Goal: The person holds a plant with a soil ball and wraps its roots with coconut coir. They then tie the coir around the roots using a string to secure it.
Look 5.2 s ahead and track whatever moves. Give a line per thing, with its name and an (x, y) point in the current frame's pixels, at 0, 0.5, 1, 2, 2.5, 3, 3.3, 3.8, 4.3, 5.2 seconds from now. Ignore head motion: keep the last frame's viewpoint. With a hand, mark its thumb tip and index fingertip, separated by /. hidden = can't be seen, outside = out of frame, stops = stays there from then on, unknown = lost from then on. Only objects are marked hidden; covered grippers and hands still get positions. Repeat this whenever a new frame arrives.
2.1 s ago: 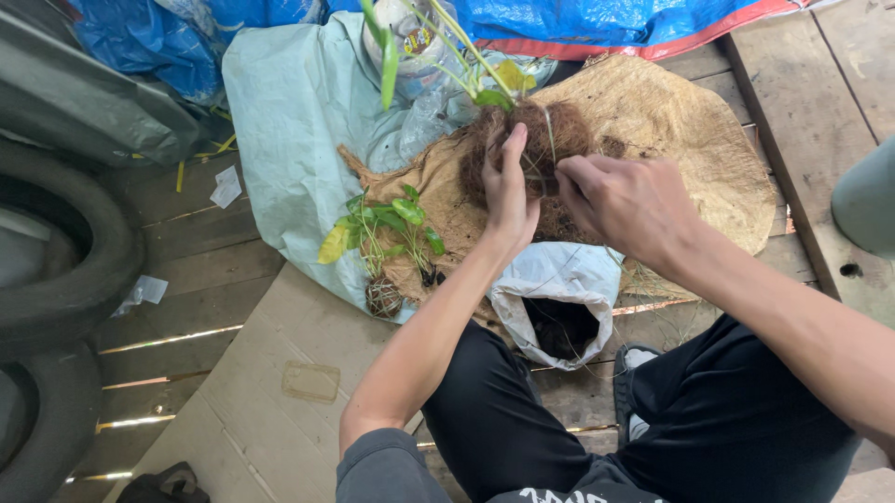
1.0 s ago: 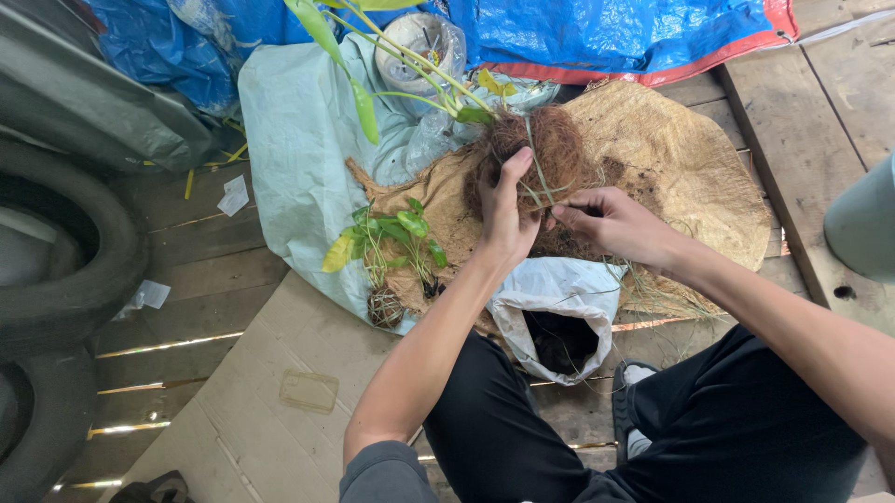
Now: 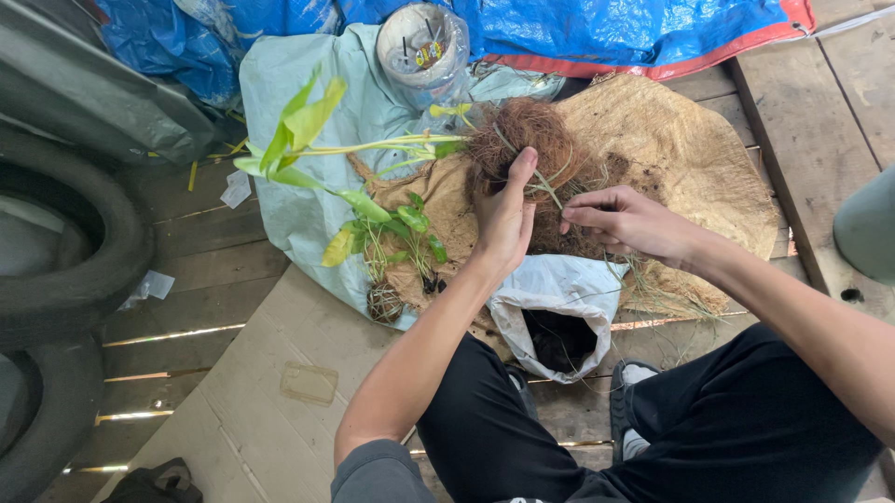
leafy plant with string-tied coir root ball: (523, 145) (524, 149) (561, 176) (540, 187) (532, 166) (567, 154) (602, 125) (543, 171) (524, 160) (574, 178)
left hand: (526, 159)/(533, 149) (528, 156)/(540, 152) (550, 182)/(549, 170) (547, 198)/(541, 174) (553, 174)/(516, 161) (523, 160)/(554, 149) (542, 170)/(538, 135) (542, 180)/(524, 153) (544, 169)/(504, 146) (537, 172)/(575, 172)
right hand: (569, 218)/(562, 236) (546, 214)/(538, 227) (567, 228)/(549, 203) (580, 178)/(594, 177) (583, 203)/(576, 175) (555, 217)/(602, 140) (622, 167)/(614, 140) (582, 211)/(597, 171) (562, 208)/(580, 181) (600, 194)/(623, 219)

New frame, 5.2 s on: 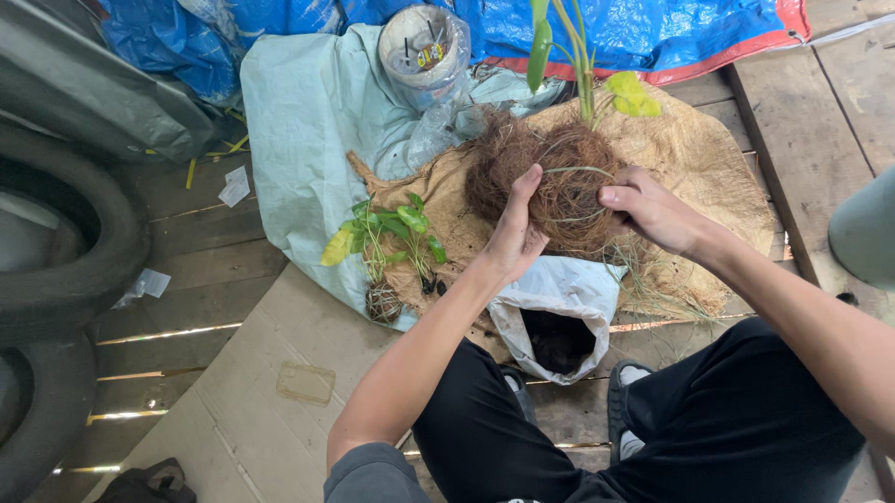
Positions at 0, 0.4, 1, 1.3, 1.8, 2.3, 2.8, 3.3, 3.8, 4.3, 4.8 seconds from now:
leafy plant with string-tied coir root ball: (573, 176) (551, 172) (540, 160) (534, 156) (538, 154) (569, 159) (601, 178) (584, 181) (559, 179) (581, 198) (572, 203)
left hand: (536, 169)/(574, 170) (521, 165)/(533, 155) (534, 159)/(526, 143) (542, 160)/(522, 143) (564, 171)/(529, 144) (590, 189)/(544, 143) (558, 176)/(555, 157) (563, 172)/(573, 164) (578, 178)/(562, 156) (565, 171)/(552, 180) (572, 197)/(578, 186)
right hand: (598, 192)/(621, 218) (588, 187)/(584, 193) (598, 185)/(584, 187) (590, 195)/(583, 187) (590, 193)/(584, 187) (587, 190)/(595, 178) (654, 165)/(606, 175) (626, 151)/(632, 199) (608, 173)/(612, 203) (598, 180)/(634, 213) (599, 177)/(619, 205)

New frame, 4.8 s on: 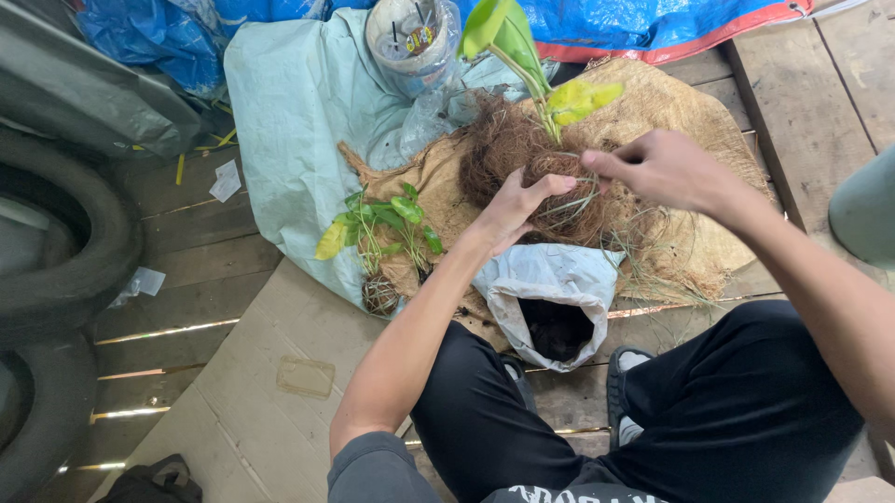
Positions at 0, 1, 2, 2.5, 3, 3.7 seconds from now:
leafy plant with string-tied coir root ball: (565, 190) (556, 170) (515, 134) (515, 134) (508, 138) (530, 169)
left hand: (564, 184)/(571, 173) (564, 180)/(568, 164) (479, 124)/(525, 111) (471, 121)/(534, 107) (465, 123)/(524, 104) (500, 170)/(551, 142)
right hand: (592, 163)/(613, 191) (604, 147)/(610, 148) (565, 176)/(569, 165) (560, 189)/(555, 171) (554, 217)/(549, 197) (710, 47)/(705, 62)

